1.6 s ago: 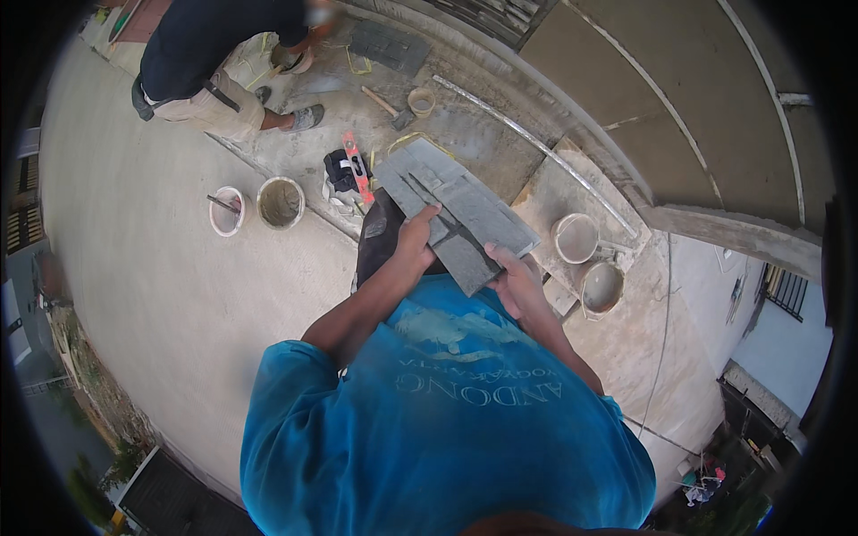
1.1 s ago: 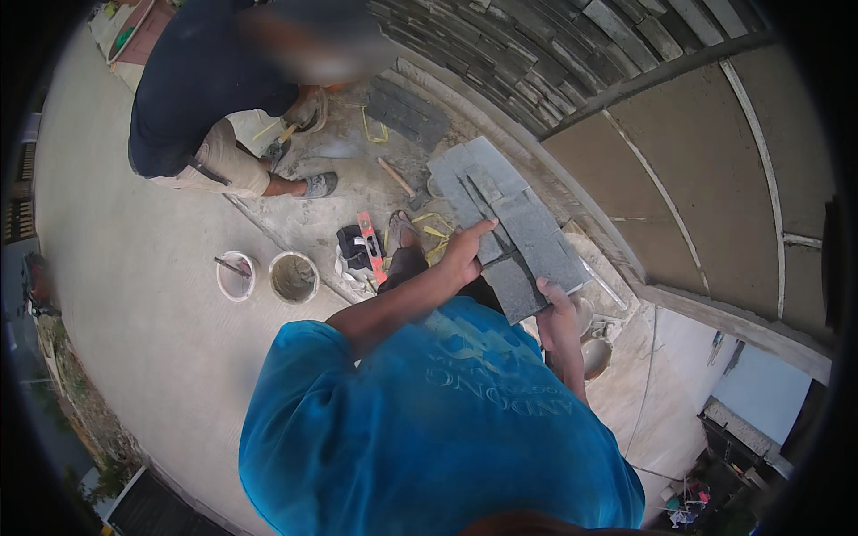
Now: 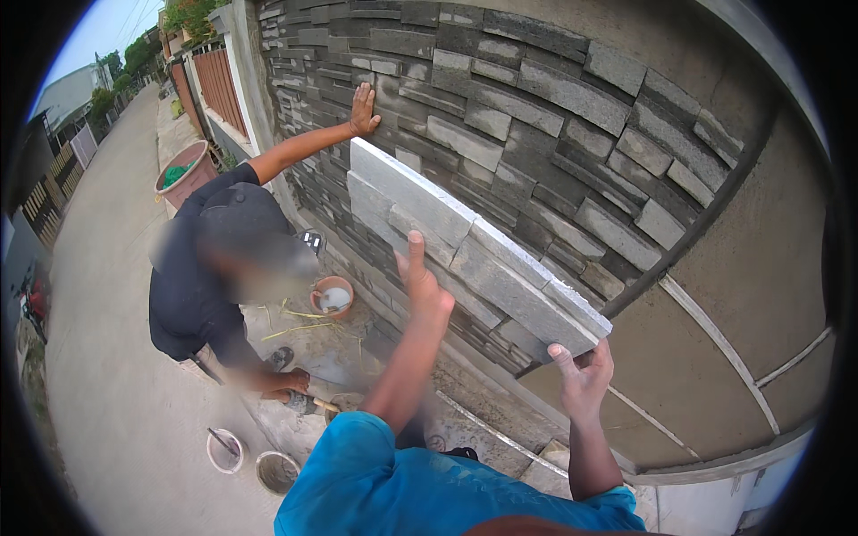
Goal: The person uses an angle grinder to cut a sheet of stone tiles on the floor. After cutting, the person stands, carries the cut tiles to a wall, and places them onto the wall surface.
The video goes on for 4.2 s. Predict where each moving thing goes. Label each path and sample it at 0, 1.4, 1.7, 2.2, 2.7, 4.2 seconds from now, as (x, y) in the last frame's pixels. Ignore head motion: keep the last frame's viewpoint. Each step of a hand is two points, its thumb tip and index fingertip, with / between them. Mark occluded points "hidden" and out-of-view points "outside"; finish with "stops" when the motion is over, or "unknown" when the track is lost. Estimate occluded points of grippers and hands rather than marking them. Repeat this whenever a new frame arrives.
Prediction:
light gray stone tile sheet: (472, 257) outside outside outside outside outside
right hand: (551, 343)/(572, 318) outside outside outside outside outside

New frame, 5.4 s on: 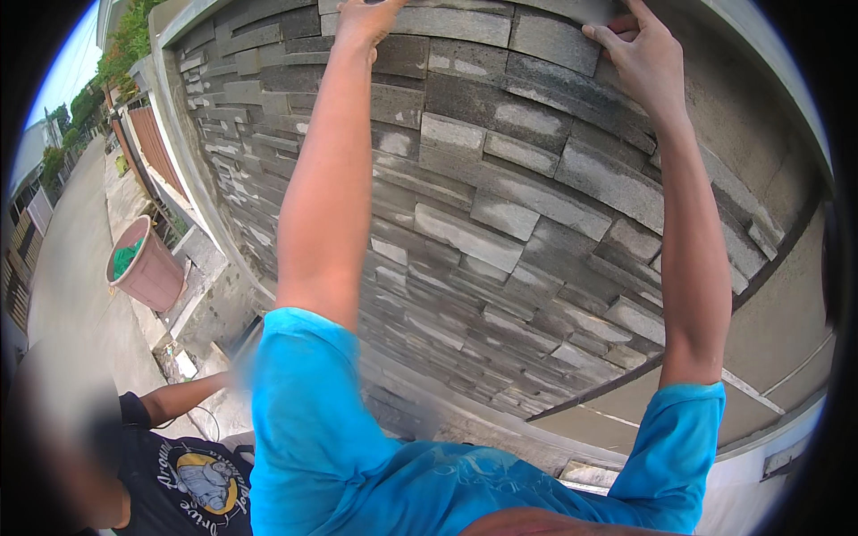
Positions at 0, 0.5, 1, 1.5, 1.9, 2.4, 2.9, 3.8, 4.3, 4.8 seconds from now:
light gray stone tile sheet: (469, 20) outside outside outside (637, 32) (708, 88) hidden hidden hidden hidden
dark gray stone tile sheet: hidden hidden hidden hidden (464, 445) (464, 445) (464, 445) (464, 445) (464, 445) (393, 433)
left hand: outside outside outside (614, 26)/outside (671, 63)/(633, 15) (722, 111)/(697, 61) (566, 473)/(564, 461) outside outside outside
right hand: (601, 25)/outside (575, 13)/outside (585, 11)/outside (707, 123)/(726, 90) unknown

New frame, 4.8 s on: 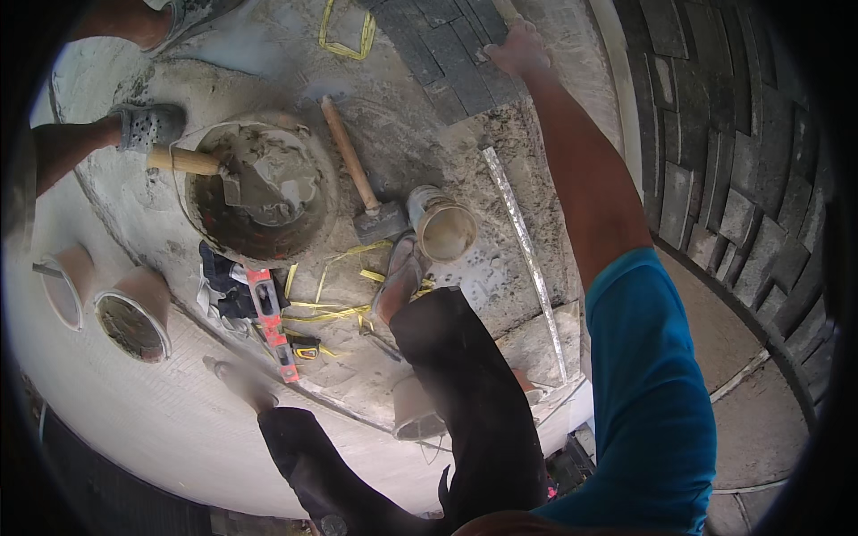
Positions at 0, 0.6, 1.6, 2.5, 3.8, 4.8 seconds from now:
dark gray stone tile sheet: (449, 47) (430, 40) outside outside outside (204, 385)
left hand: (310, 490)/(305, 484) (334, 493)/(338, 488) outside outside outside (192, 447)/(190, 442)
right hand: (483, 47)/(510, 26) (451, 31)/(465, 11) unknown

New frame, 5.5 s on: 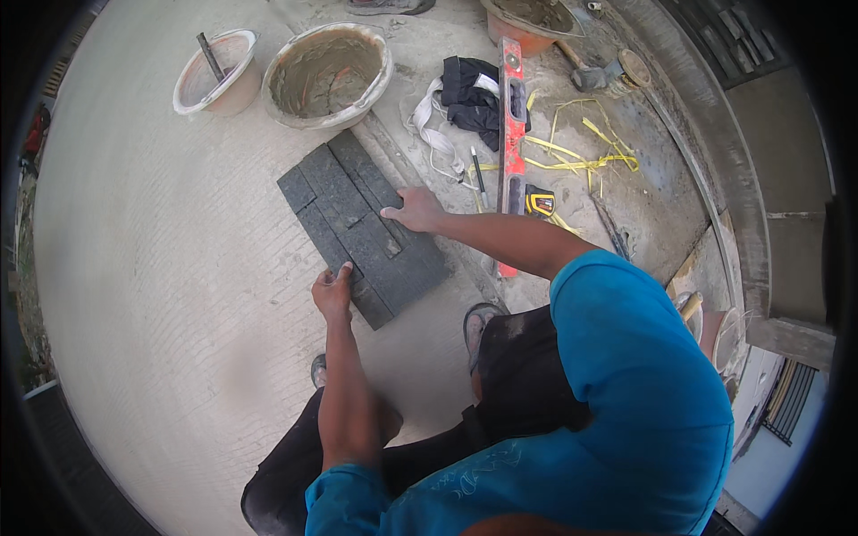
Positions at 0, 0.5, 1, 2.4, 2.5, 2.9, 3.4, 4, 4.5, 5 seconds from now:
dark gray stone tile sheet: (362, 225) (365, 235) (373, 256) stops
black cloth with white straps: (471, 98) (471, 98) (471, 116) hidden hidden hidden hidden hidden hidden hidden
left hand: (351, 264)/(344, 273) (354, 279)/(341, 288) (317, 188)/(319, 207) unknown
right hand: (387, 215)/(407, 200) (391, 222)/(414, 211) (464, 91)/(463, 83) unknown

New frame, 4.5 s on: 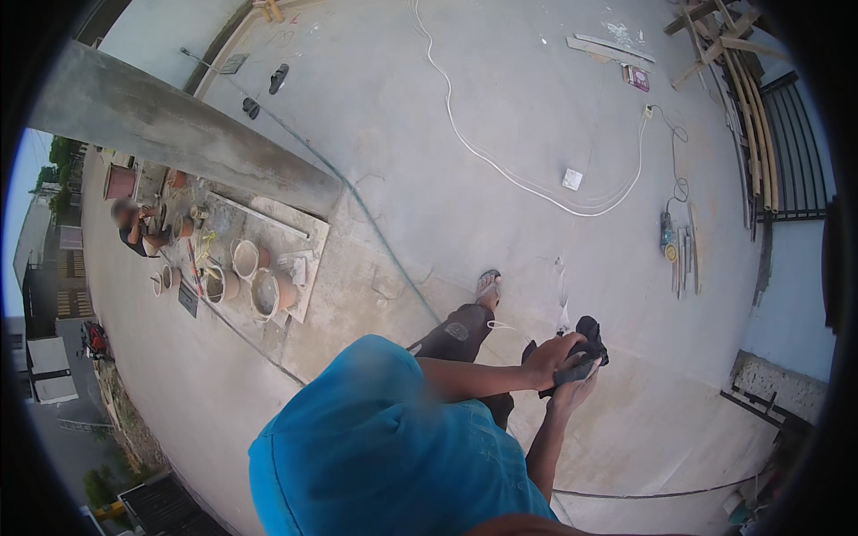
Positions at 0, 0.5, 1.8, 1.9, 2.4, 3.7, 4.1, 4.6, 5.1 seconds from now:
black cloth with white straps: (574, 355) (661, 253) (225, 452) (211, 442) (159, 400) (142, 411) (131, 403) (114, 394) (104, 369)
left hand: (584, 362)/(581, 339) (647, 204)/(635, 190) (239, 434)/(242, 421) (225, 429)/(228, 420) (169, 394)/(171, 386) (144, 414)/(147, 417) (130, 408)/(134, 408) (116, 394)/(119, 394) (106, 371)/(108, 369)
right hand: (593, 357)/(580, 350) (674, 247)/(654, 246) (247, 451)/(252, 439) (230, 441)/(237, 435) (165, 381)/(166, 371) (132, 382)/(135, 381) (126, 369)/(128, 368) (140, 370)/(142, 369) (122, 350)/(124, 348)

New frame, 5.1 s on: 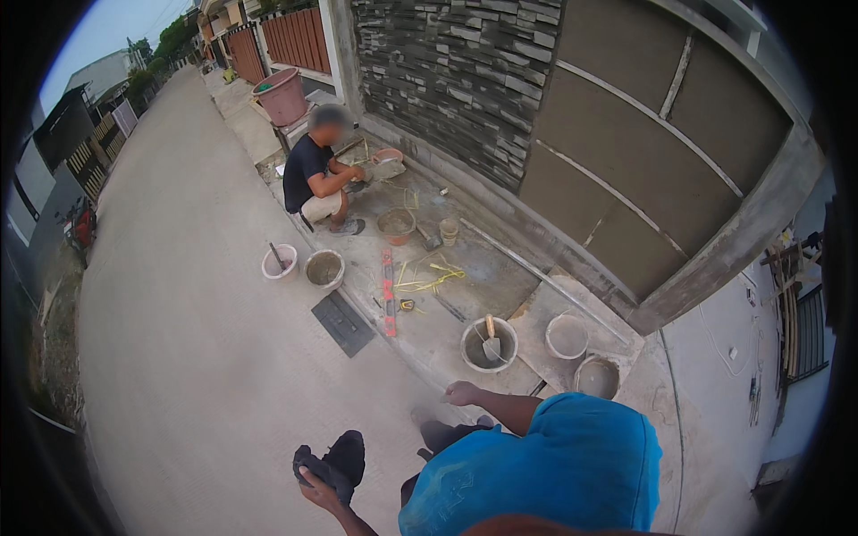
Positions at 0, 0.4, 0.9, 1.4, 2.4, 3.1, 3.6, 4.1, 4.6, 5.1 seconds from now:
black cloth with white straps: (331, 466) (240, 371) (179, 335) (201, 322) (267, 276) (242, 273) (281, 291) (290, 313) (293, 311) (304, 310)
left hand: (298, 464)/(304, 456) (203, 353)/(227, 347) (165, 325)/(179, 323) (200, 313)/(207, 324) (254, 266)/(260, 260) (234, 282)/(234, 279) (273, 296)/(273, 295) (274, 316)/(278, 317) (285, 311)/(286, 314) (295, 311)/(294, 308)
right hand: (442, 402)/(446, 398) (248, 350)/(253, 369) (182, 328)/(191, 323) (187, 316)/(196, 315) (272, 269)/(273, 276) (247, 267)/(254, 271) (288, 290)/(291, 294) (292, 315)/(295, 315) (294, 314)/(299, 315) (305, 315)/(304, 314)

